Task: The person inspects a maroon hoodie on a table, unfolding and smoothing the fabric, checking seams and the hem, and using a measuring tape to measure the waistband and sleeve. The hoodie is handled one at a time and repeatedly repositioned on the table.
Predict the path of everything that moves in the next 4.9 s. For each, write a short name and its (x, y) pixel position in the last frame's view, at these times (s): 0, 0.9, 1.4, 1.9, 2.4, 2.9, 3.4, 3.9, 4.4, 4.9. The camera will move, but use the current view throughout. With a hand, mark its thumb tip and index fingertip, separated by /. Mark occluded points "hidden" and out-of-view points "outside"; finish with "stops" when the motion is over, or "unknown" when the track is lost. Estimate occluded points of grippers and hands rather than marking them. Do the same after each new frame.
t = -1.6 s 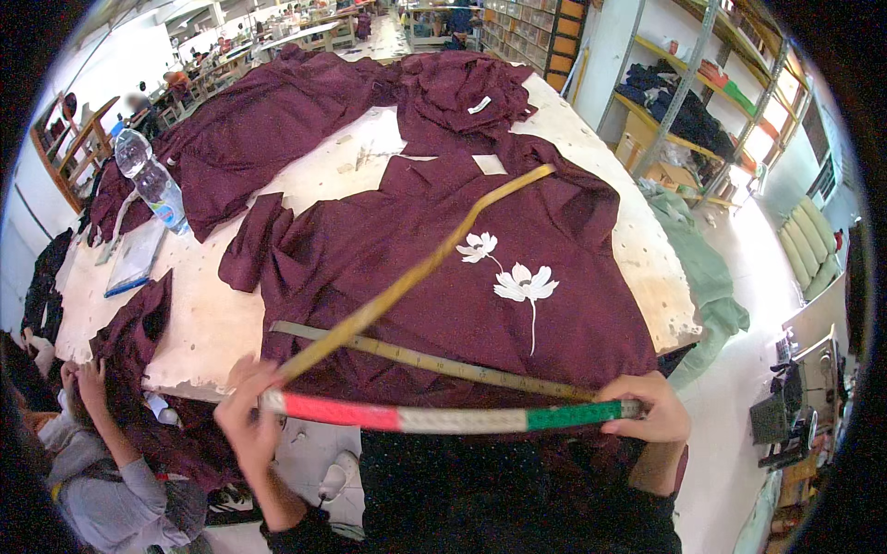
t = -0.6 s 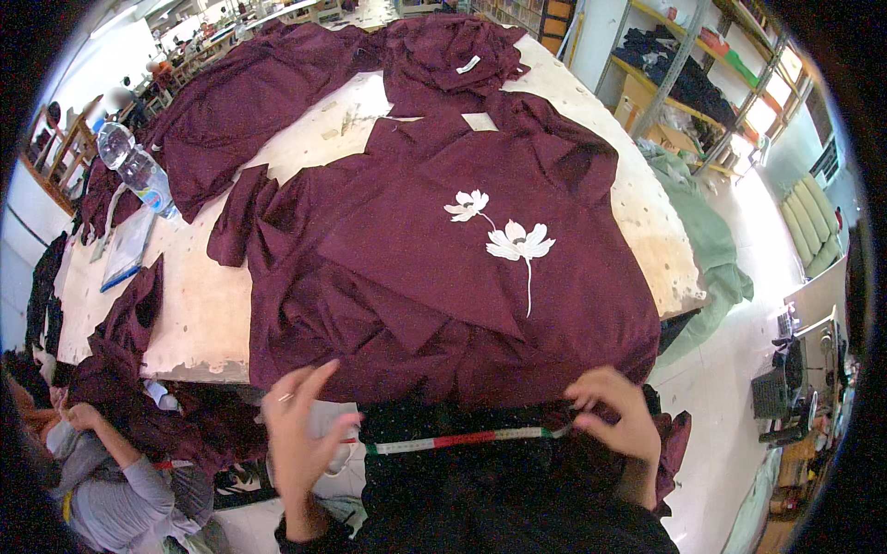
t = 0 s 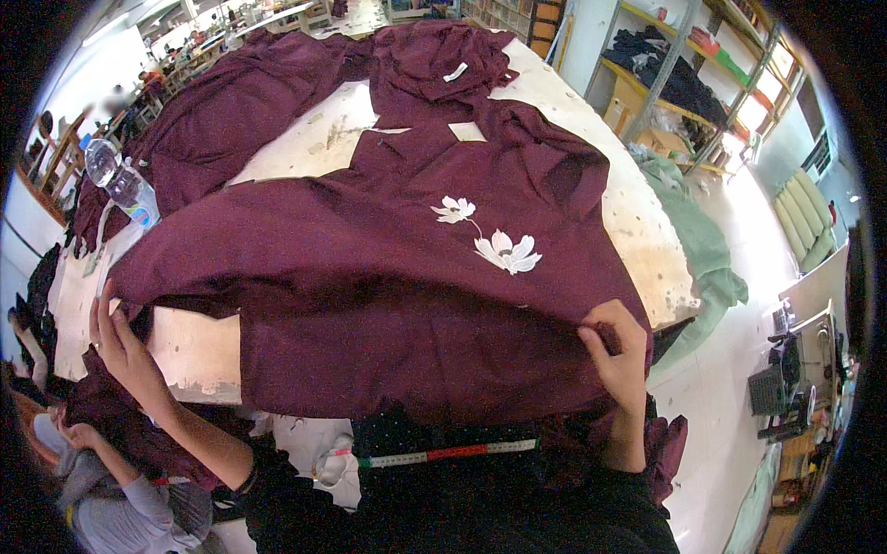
maroon hoodie with white flowers: (423, 263) (443, 273) (446, 272) (450, 275) (445, 277) (437, 275) (432, 278) (418, 278) (412, 280) (404, 283)
left hand: (115, 310)/(102, 288) (477, 377)/(490, 355) (479, 365)/(482, 345) (424, 368)/(425, 339) (429, 347)/(428, 343) (454, 354)/(456, 330) (391, 352)/(384, 348) (443, 337)/(442, 330) (362, 361)/(349, 355) (408, 353)/(402, 340)
right hand: (585, 331)/(589, 320) (551, 376)/(555, 354) (537, 379)/(544, 366) (611, 364)/(624, 360) (621, 337)/(618, 336) (578, 352)/(575, 345) (612, 304)/(614, 303) (463, 350)/(458, 330) (592, 285)/(590, 276) (453, 351)/(447, 304)

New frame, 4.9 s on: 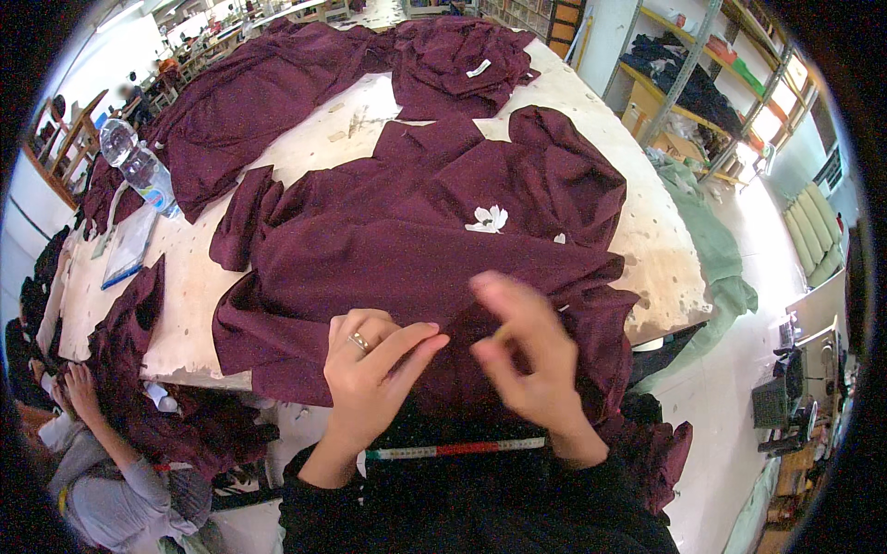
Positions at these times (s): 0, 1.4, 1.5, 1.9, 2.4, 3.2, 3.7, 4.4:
maroon hoodie with white flowers: (437, 270) (430, 282) (424, 288) (446, 275) (457, 274) (458, 274) (463, 278) (467, 280)
left hand: (434, 344)/(430, 330) (377, 389)/(370, 373) (365, 394)/(355, 376) (298, 357)/(287, 351) (434, 372)/(431, 348) (490, 353)/(487, 341) (513, 368)/(511, 368) (501, 404)/(522, 366)
right hand: (481, 343)/(481, 294) (512, 352)/(486, 351) (524, 349)/(501, 350) (623, 309)/(622, 293) (588, 333)/(585, 317) (527, 352)/(521, 319) (536, 378)/(525, 361) (573, 433)/(563, 410)

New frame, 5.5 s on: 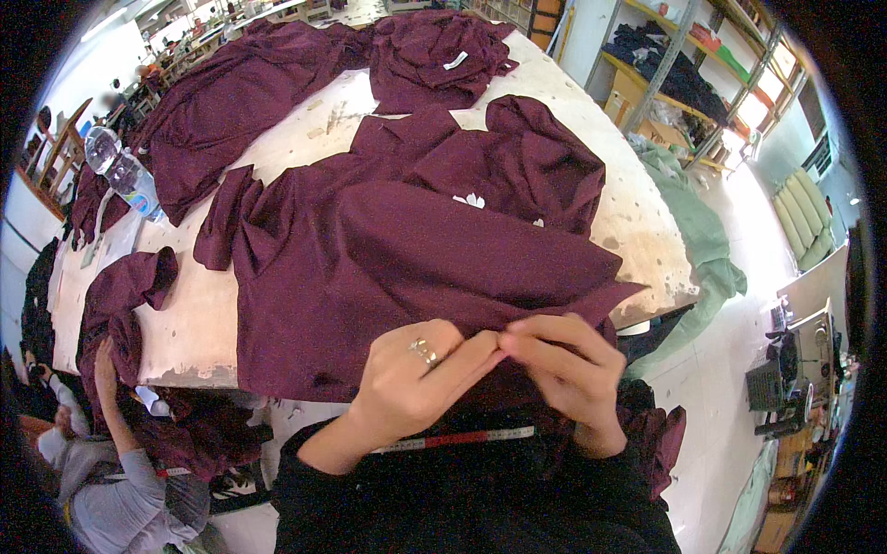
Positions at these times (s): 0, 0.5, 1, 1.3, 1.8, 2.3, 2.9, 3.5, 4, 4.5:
maroon hoodie with white flowers: (427, 266) (435, 269) (425, 269) (427, 267) (438, 264) (429, 258) (457, 254) (452, 263) (452, 253) (447, 249)
left hand: (484, 357)/(485, 336) (390, 355)/(382, 342) (494, 346)/(491, 332) (453, 339)/(456, 311) (417, 325)/(413, 320) (490, 327)/(500, 305) (466, 291)/(456, 278) (518, 233)/(521, 221) (489, 202)/(480, 202) (484, 204)/(493, 194)
right hand: (531, 356)/(515, 329) (637, 309)/(644, 301) (518, 355)/(514, 318) (588, 371)/(585, 363) (692, 298)/(693, 296) (573, 345)/(571, 335) (661, 291)/(665, 289) (620, 320)/(622, 312) (642, 254)/(647, 244) (568, 261)/(564, 244)

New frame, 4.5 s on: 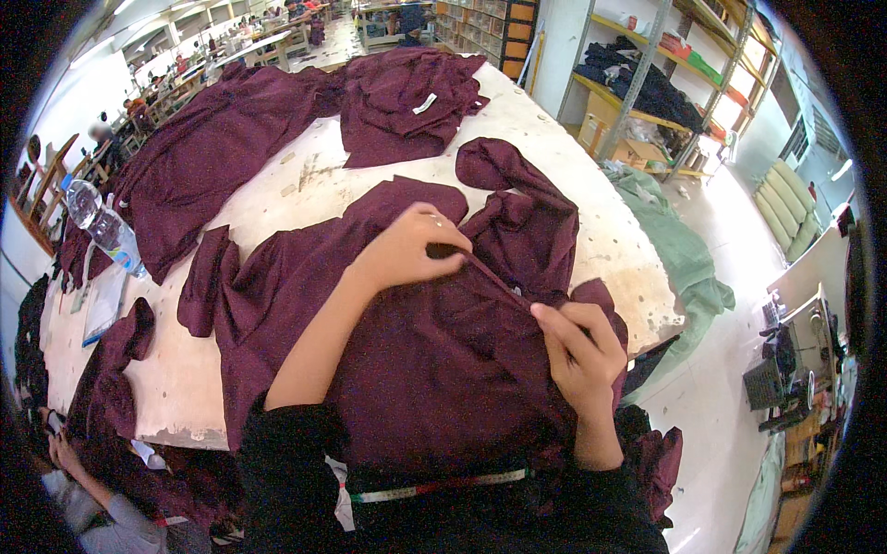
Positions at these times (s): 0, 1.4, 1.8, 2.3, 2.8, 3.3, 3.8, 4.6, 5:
maroon hoodie with white flowers: (423, 316) (386, 331) (418, 310) (619, 349) (648, 485) (620, 459) hidden hidden hidden
maroon hoodie with white label: (407, 105) (407, 105) (407, 105) (407, 105) (407, 105) (407, 105) (407, 105) (366, 179) (364, 199)
left hand: (460, 263)/(468, 252) (219, 366)/(216, 356) (473, 411)/(468, 379) outside/(431, 539) unknown
right hand: (544, 321)/(539, 307) (508, 389)/(502, 334) (451, 354)/(488, 301) (674, 383)/(695, 347) (691, 480)/(711, 467) (666, 445)/(677, 438) (494, 173)/(493, 162) (377, 331)/(363, 313) (429, 314)/(416, 295)

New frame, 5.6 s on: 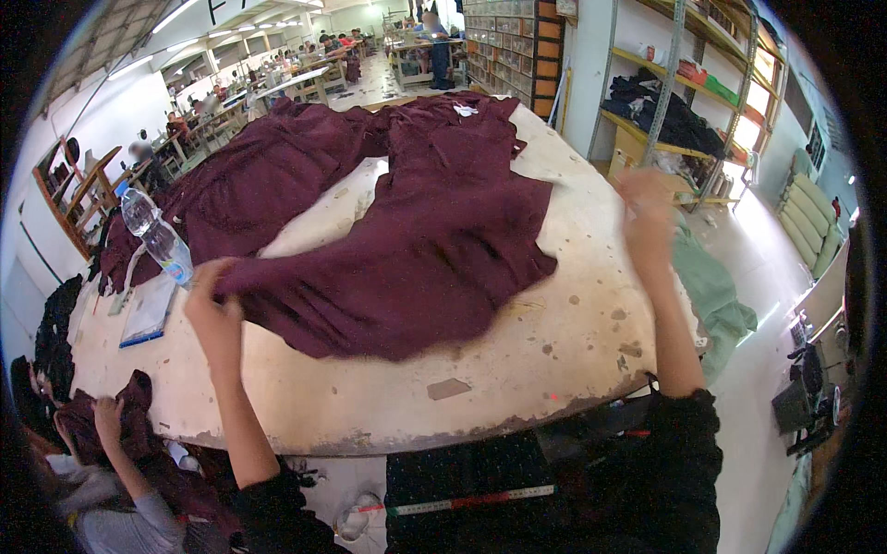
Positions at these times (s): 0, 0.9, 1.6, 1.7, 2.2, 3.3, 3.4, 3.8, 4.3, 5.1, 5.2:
maroon hoodie with white label: (423, 270) (412, 249) (443, 341) (423, 249) (418, 142) (381, 82) (386, 71) (407, 205) (429, 277) (427, 317) (428, 317)
left hand: (221, 300)/(225, 268) (211, 325)/(201, 303) (325, 345)/(354, 337) (257, 228)/(279, 209) (171, 182)/(173, 173) (190, 90)/(182, 87) (197, 88)/(194, 90) (208, 266)/(210, 252) (363, 425)/(362, 405) (308, 422)/(298, 434) (289, 422)/(284, 425)
right hand: (623, 211)/(617, 202) (593, 237)/(596, 212) (548, 305)/(520, 304) (574, 184)/(553, 164) (637, 140)/(633, 121) (646, 45)/(648, 36) (654, 34)/(649, 25) (631, 200)/(620, 192) (570, 374)/(566, 355) (607, 361)/(617, 365) (615, 354)/(628, 354)

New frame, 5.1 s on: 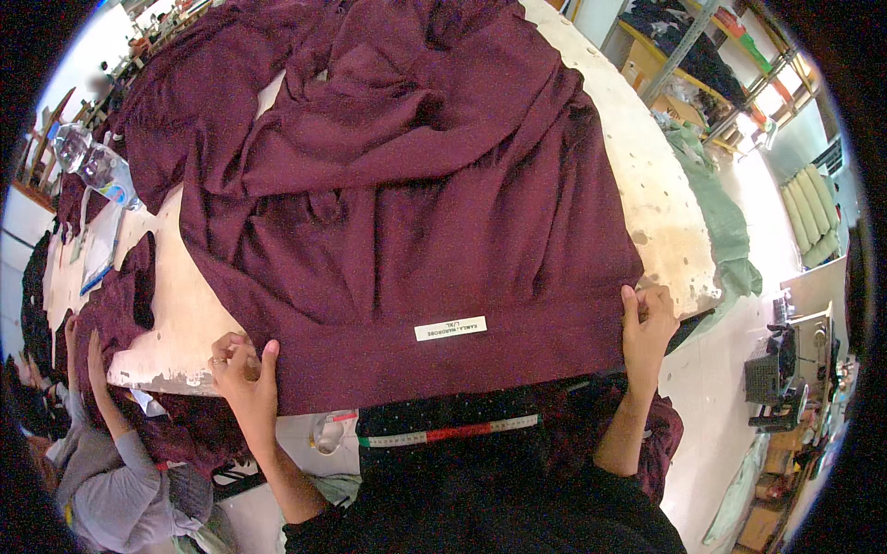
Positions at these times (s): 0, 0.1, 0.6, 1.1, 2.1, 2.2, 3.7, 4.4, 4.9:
maroon hoodie with white label: (413, 208) (414, 209) (415, 216) (411, 218) (413, 194) (412, 191) (407, 188) (410, 185) (423, 193)
left hand: (266, 344)/(257, 360) (243, 348)/(239, 352) (326, 338)/(302, 292) (313, 381)/(290, 329) (256, 322)/(250, 326) (258, 322)/(252, 326) (256, 321)/(253, 316) (256, 323)/(252, 320) (204, 337)/(198, 330)
right hand: (625, 292)/(635, 299) (640, 288)/(652, 291) (554, 325)/(583, 268) (579, 353)/(599, 292) (633, 265)/(632, 259) (629, 265)/(629, 259) (631, 261)/(631, 254) (637, 263)/(634, 258) (672, 268)/(667, 259)

